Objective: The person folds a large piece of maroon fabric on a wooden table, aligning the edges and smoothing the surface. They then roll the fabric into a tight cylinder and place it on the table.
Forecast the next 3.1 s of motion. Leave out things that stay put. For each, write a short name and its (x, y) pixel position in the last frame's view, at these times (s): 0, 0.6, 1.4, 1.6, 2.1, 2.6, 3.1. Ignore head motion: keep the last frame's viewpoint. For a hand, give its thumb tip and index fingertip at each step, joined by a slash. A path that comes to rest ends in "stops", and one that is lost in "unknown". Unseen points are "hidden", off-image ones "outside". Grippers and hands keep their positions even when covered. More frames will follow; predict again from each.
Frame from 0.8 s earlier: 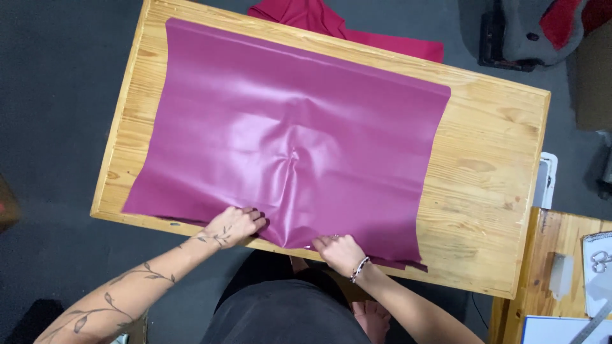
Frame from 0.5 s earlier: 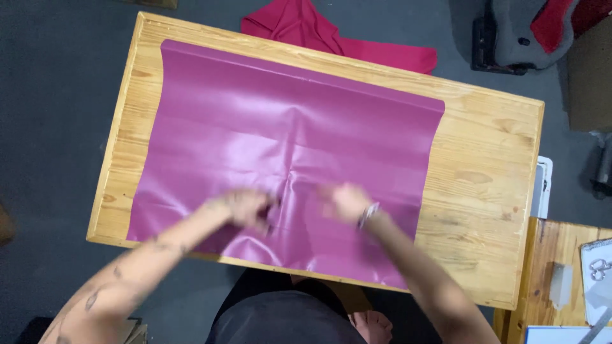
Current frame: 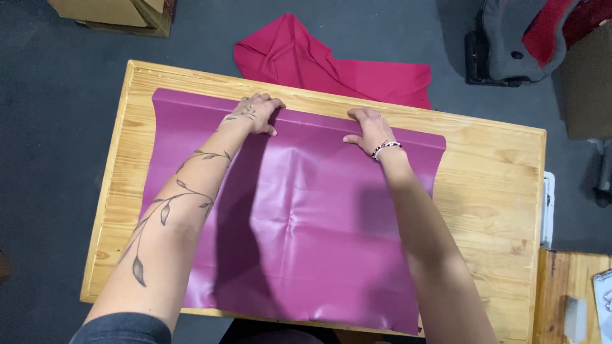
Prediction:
large maroon fabric sheet: (292, 208) (296, 203) (287, 223) (280, 216) (284, 221) (302, 223) (310, 188)
left hand: (276, 135)/(282, 107) (275, 122)/(273, 98) (262, 214)/(256, 201) (279, 184)/(278, 159) (269, 199)/(285, 163) (276, 201)/(282, 173) (299, 188)/(320, 146)
right hand: (345, 140)/(349, 113) (368, 136)/(370, 119) (405, 234)/(419, 225) (399, 256)/(402, 257) (334, 281)/(336, 286) (334, 260)/(336, 270) (408, 334)/(415, 336)

